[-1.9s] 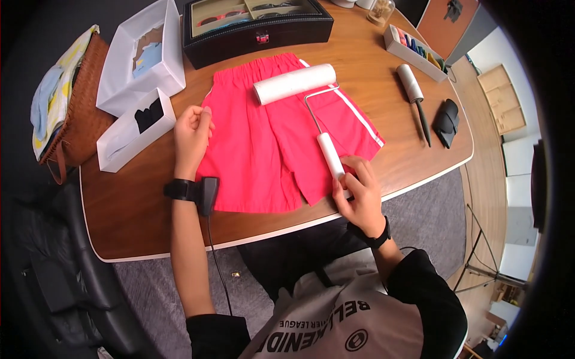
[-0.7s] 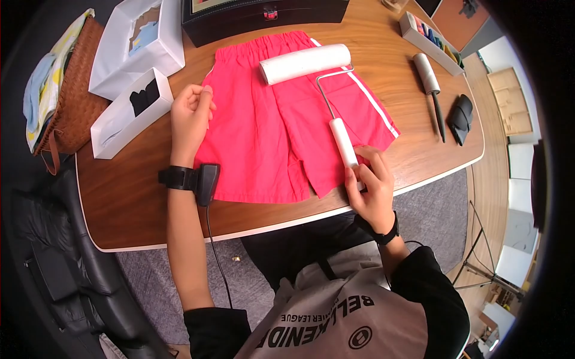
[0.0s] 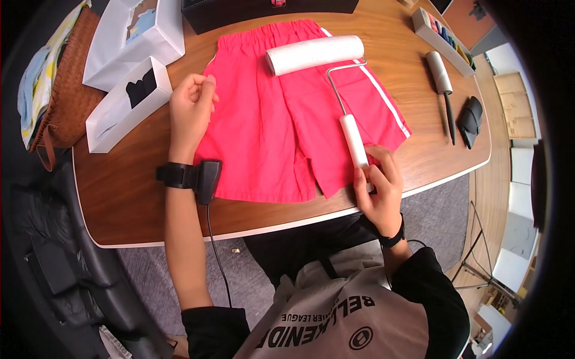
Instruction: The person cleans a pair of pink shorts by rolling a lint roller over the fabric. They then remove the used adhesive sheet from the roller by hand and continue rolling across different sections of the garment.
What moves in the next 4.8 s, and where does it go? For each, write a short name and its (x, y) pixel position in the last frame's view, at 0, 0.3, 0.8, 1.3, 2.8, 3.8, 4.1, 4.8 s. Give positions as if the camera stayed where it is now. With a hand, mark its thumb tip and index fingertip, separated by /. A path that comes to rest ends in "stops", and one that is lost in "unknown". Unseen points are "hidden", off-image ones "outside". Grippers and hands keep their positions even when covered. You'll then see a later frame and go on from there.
large white lint roller: (315, 55) (314, 55) (318, 57) (324, 69) (325, 57) (321, 34) (332, 66) (329, 54)
right hand: (359, 170)/(365, 170) (359, 168)/(365, 170) (359, 172)/(367, 174) (370, 181)/(380, 188) (362, 183)/(377, 189) (356, 183)/(369, 165) (362, 190)/(375, 191) (363, 184)/(374, 182)

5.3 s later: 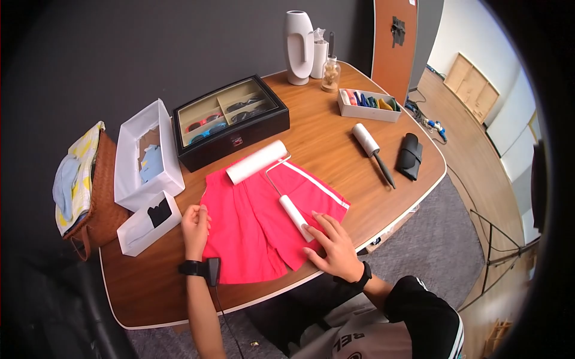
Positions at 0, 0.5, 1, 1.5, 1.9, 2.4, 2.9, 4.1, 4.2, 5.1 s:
large white lint roller: (257, 162) (269, 183) (260, 170) (267, 179) (266, 179) (266, 178) (266, 178) (265, 178) (265, 178) (270, 180)
right hand: (308, 249)/(311, 231) (313, 251)/(324, 252) (307, 248)/(313, 236) (312, 247)/(321, 249) (311, 245)/(320, 247) (312, 244)/(318, 244) (311, 246)/(322, 247) stops

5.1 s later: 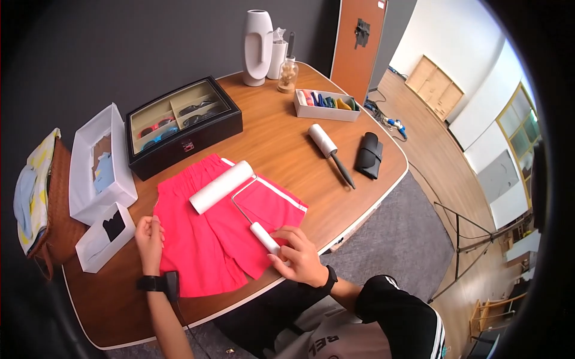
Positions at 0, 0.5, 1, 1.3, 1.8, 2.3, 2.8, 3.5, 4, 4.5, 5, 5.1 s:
right hand: (270, 257)/(285, 256) (270, 257)/(282, 255) (270, 258)/(285, 258) (268, 256)/(282, 255) (269, 251)/(279, 252) (269, 251)/(280, 251) (269, 251)/(279, 252) (269, 249)/(279, 251) (271, 254)/(279, 250) (266, 262)/(275, 251) (265, 263)/(278, 256) (265, 263)/(273, 252)

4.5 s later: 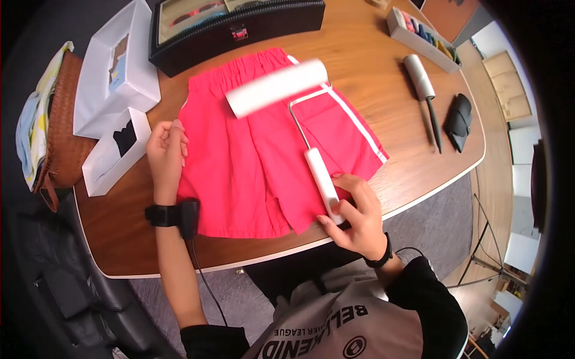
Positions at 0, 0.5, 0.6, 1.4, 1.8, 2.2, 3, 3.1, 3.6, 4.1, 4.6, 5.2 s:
large white lint roller: (277, 88) (277, 94) (273, 87) (268, 78) (284, 101) (261, 68) (261, 68) (262, 68) (280, 99) (263, 70) (272, 86) (270, 83)
right hand: (321, 216)/(338, 206) (322, 220)/(341, 216) (321, 221)/(337, 209) (322, 219)/(336, 204) (333, 222)/(349, 226) (321, 218)/(332, 191) (326, 218)/(335, 199) (326, 217)/(336, 196) (336, 217)/(349, 220) (329, 212)/(339, 197) (333, 215)/(342, 205) (328, 211)/(340, 204)

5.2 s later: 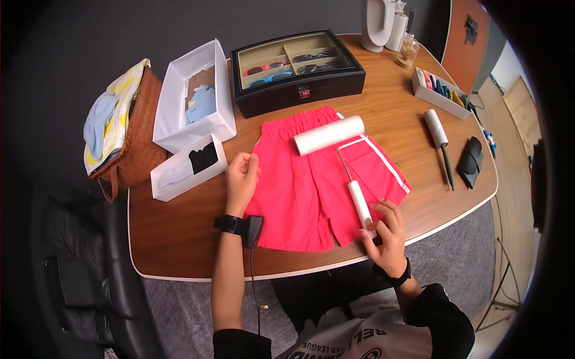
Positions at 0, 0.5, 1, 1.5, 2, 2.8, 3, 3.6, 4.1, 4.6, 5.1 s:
large white lint roller: (329, 135) (324, 126) (331, 135) (332, 135) (330, 133) (331, 133) (331, 133) (330, 134) (331, 134) (335, 142) (330, 147)
right hand: (364, 231)/(373, 226) (362, 230)/(369, 214) (372, 229)/(375, 227) stops

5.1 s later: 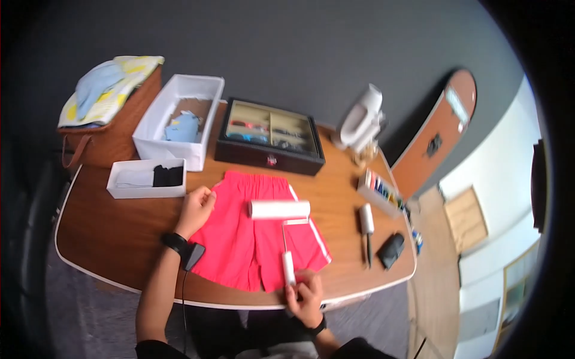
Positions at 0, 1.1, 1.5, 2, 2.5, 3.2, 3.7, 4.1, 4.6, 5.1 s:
large white lint roller: (279, 210) (279, 196) (279, 196) (279, 205) (276, 198) (272, 200) (276, 199) stops
right hand: (288, 287)/(297, 290) (291, 285)/(293, 274) (288, 286)/(294, 275) (289, 286)/(294, 283) (286, 283)/(292, 279) stops

